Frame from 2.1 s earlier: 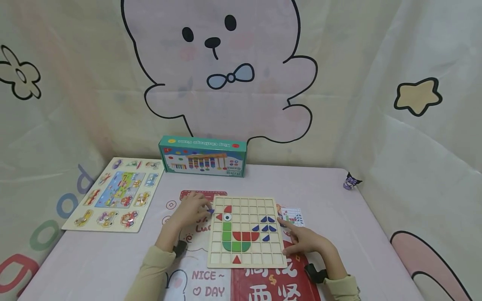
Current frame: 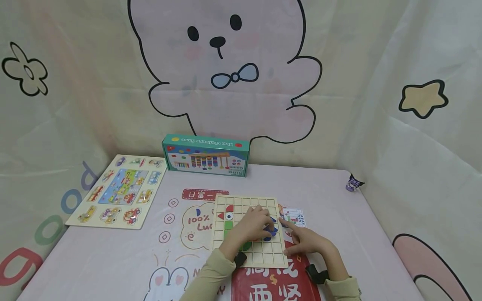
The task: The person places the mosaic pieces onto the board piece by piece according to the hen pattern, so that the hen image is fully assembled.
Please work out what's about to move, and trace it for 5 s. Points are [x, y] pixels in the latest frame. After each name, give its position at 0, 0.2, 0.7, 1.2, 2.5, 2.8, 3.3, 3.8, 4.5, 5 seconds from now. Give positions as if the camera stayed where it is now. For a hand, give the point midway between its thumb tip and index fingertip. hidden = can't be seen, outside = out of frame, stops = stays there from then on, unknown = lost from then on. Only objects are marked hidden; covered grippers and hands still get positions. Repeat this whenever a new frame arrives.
left hand: [276, 235] [278, 237] [279, 239] [278, 236] [280, 238] [280, 238] [272, 230] [254, 220] [222, 215] [204, 215]

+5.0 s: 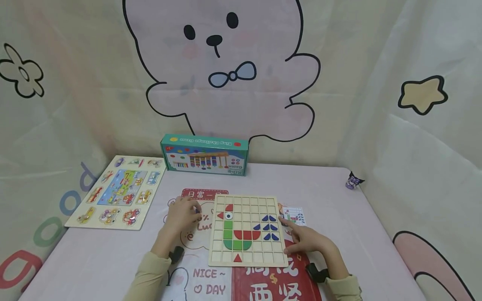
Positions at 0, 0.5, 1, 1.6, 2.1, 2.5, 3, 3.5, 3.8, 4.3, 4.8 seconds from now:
blue mosaic piece: hidden [198, 212] [201, 210] [210, 212] [226, 216] [237, 221] [251, 228] [265, 234] [273, 240] [277, 246] [277, 248]
left hand: [204, 215] [199, 214] [204, 213] [212, 215] [226, 219] [239, 224] [255, 230] [269, 238] [276, 243] [279, 248] [282, 249]

